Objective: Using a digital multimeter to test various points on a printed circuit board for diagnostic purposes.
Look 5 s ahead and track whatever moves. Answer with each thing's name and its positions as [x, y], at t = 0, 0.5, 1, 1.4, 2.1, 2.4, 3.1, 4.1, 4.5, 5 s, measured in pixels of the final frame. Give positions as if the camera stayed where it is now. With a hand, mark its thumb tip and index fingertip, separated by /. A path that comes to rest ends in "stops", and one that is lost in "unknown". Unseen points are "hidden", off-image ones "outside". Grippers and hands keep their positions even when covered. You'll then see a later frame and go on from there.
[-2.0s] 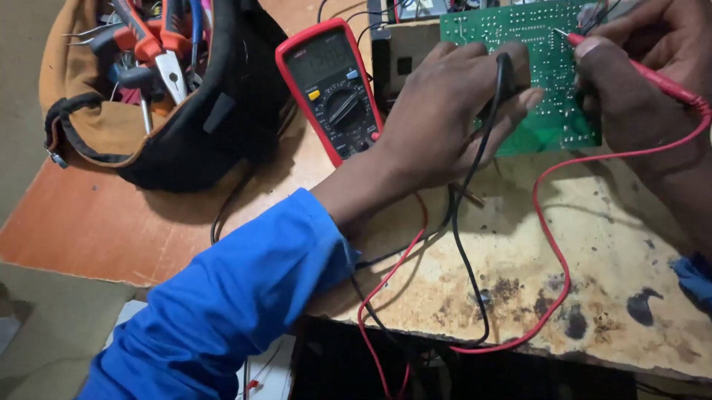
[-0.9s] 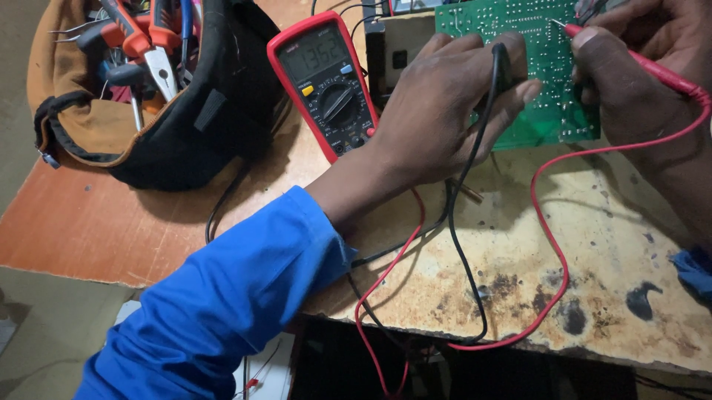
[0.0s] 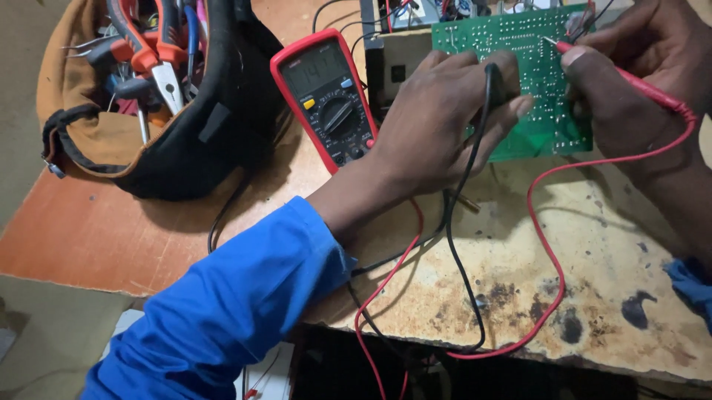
red multimeter probe: [623, 76] [621, 77] [619, 76] [620, 77] [619, 77] [619, 77] [618, 81] [613, 81] [608, 86] [582, 74]
black multimeter probe: [493, 82] [490, 82] [490, 84] [490, 83] [491, 84] [490, 84] [491, 89] [491, 96] [482, 124] [422, 63]
left hand: [525, 104]/[501, 108] [525, 103]/[500, 106] [527, 103]/[497, 108] [526, 104]/[501, 108] [526, 104]/[500, 108] [526, 103]/[500, 111] [527, 102]/[504, 105] [529, 105]/[506, 110] [529, 105]/[502, 119] [452, 33]/[445, 26]
right hand: [568, 46]/[599, 45] [566, 46]/[590, 50] [565, 50]/[591, 53] [564, 49]/[592, 54] [567, 47]/[590, 53] [567, 50]/[590, 53] [565, 52]/[584, 56] [560, 55]/[582, 55] [566, 62]/[580, 61] [549, 67]/[548, 35]

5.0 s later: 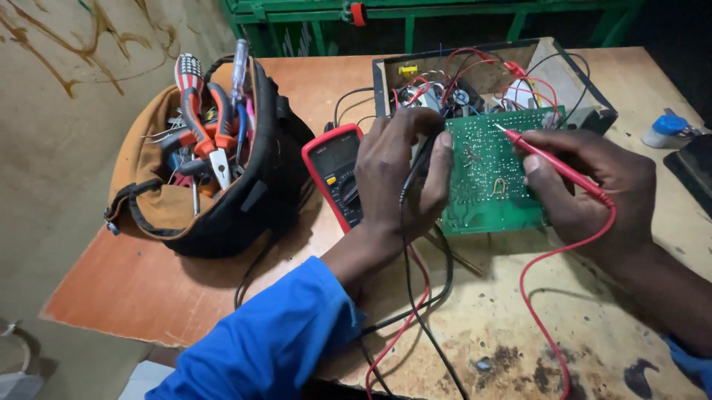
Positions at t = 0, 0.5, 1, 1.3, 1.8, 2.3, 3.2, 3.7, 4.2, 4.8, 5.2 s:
red multimeter probe: [556, 164] [517, 167] [503, 164] [500, 163] [498, 164] [499, 164] [500, 165] [514, 149] [517, 145] [521, 141] [512, 151]
black multimeter probe: [422, 158] [420, 167] [428, 174] [436, 191] [440, 193] [438, 188] [439, 178] [439, 183] [435, 180] stops
left hand: [444, 139]/[439, 131] [439, 148]/[434, 140] [441, 157]/[436, 147] [440, 157]/[440, 151] [442, 161]/[442, 153] [446, 153]/[443, 158] [445, 154]/[440, 157] [443, 157]/[434, 161] [437, 158]/[435, 155] [441, 154]/[440, 154] [442, 151]/[441, 153]
right hand: [529, 159]/[525, 133] [503, 171]/[494, 140] [491, 173]/[482, 134] [487, 173]/[477, 135] [486, 174]/[474, 136] [488, 173]/[472, 139] [491, 177]/[476, 139] [500, 160]/[478, 133] [518, 155]/[514, 151] [489, 147]/[483, 129] [486, 155]/[479, 134]

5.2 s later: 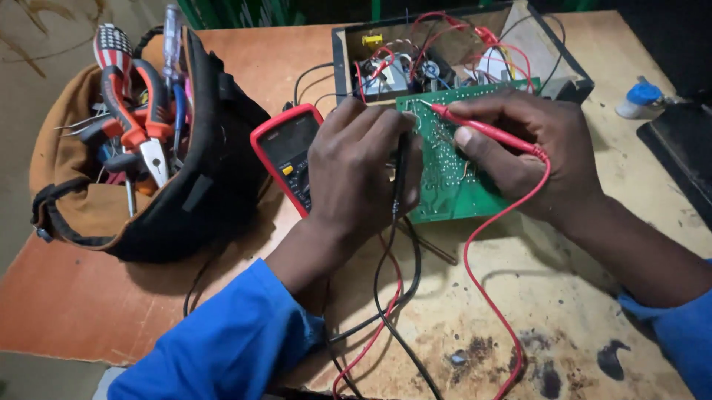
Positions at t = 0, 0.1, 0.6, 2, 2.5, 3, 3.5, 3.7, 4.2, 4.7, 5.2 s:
red multimeter probe: [487, 130] [486, 135] [487, 131] [486, 147] [484, 149] [482, 151] [487, 151] [531, 123] [536, 117] [525, 117] [552, 93]
black multimeter probe: [400, 169] [399, 172] [397, 170] [407, 181] [408, 187] [416, 193] [404, 178] [381, 151] [371, 155] [377, 146] [358, 141]
left hand: [411, 133]/[409, 135] [410, 134]/[408, 138] [408, 135]/[405, 139] [409, 156]/[403, 152] [413, 154]/[406, 152] [411, 154]/[413, 147] [412, 146]/[409, 143] [403, 123]/[399, 104] [397, 117]/[384, 102] [402, 119]/[392, 107] [376, 106]/[382, 88]
right hand: [460, 135]/[451, 111] [458, 136]/[450, 114] [457, 136]/[451, 113] [455, 146]/[449, 124] [454, 148]/[453, 125] [455, 151]/[452, 125] [457, 149]/[454, 130] [489, 120]/[487, 106] [496, 108]/[478, 97] [486, 110]/[470, 87] [517, 74]/[498, 58]

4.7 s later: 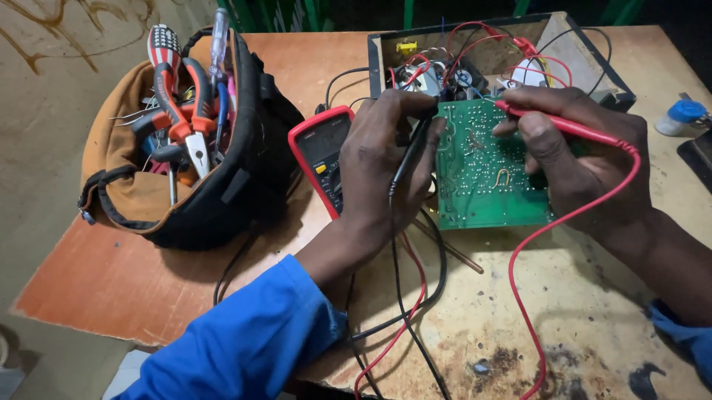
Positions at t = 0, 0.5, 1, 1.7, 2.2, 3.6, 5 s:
red multimeter probe: [565, 126] [596, 102] [606, 100] [563, 137] [548, 180] [562, 169] [548, 187]
black multimeter probe: [412, 148] [394, 142] [433, 151] [416, 143] [412, 156] [412, 165] [414, 164]
green printed circuit board: [501, 163] [502, 162] [510, 163] [511, 153] stops
left hand: [439, 122]/[430, 111] [414, 108]/[421, 91] [493, 140]/[446, 96] [453, 131]/[441, 105] [437, 133]/[434, 109] [433, 132]/[437, 111] [437, 132]/[439, 114]
right hand: [526, 117]/[509, 94] [560, 82]/[540, 65] [574, 82]/[552, 69] [531, 133]/[521, 106] [516, 170]/[499, 153] [534, 156]/[529, 149] [524, 190]/[511, 165]

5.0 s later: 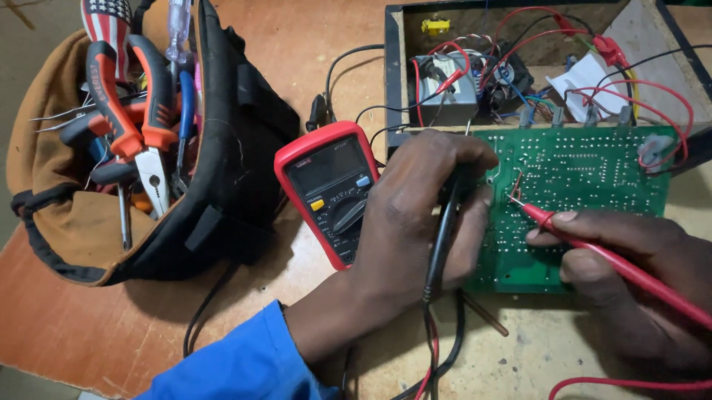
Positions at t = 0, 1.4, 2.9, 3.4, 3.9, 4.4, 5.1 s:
red multimeter probe: [612, 259] [626, 254] [617, 259] [602, 275] [620, 278] [616, 286] [610, 299]
black multimeter probe: [444, 228] [444, 227] [420, 223] [434, 231] [425, 339] [443, 349] [446, 352]
left hand: [480, 186]/[488, 166] [481, 189]/[489, 164] [450, 197]/[475, 134] [470, 198]/[463, 172] [496, 273]/[494, 253] [487, 273]/[476, 271] [488, 271]/[483, 274]
right hand: [579, 259]/[561, 216] [587, 240]/[574, 205] [578, 251]/[560, 212] [552, 250]/[556, 225] [582, 262]/[565, 221] [582, 271]/[560, 236] [576, 291]/[540, 252]

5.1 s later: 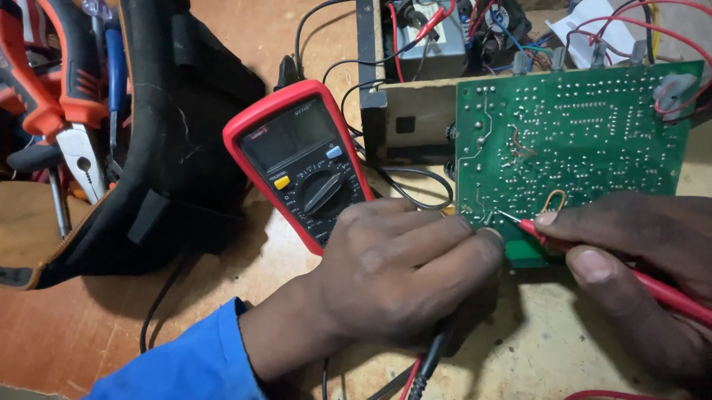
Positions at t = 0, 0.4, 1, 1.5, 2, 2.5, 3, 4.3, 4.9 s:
black multimeter probe: [436, 344] [429, 350] [440, 339] [445, 335] stops
left hand: [483, 249]/[478, 252] [478, 238]/[468, 255] [494, 277]/[460, 276] [499, 284]/[468, 275] [489, 286]/[462, 284] [492, 287]/[466, 281] [491, 287]/[464, 280] [486, 290]/[465, 284] [489, 288]/[470, 286]
right hand: [585, 265]/[542, 223] [585, 261]/[545, 226] [580, 255]/[539, 226] [573, 256]/[538, 228] stops

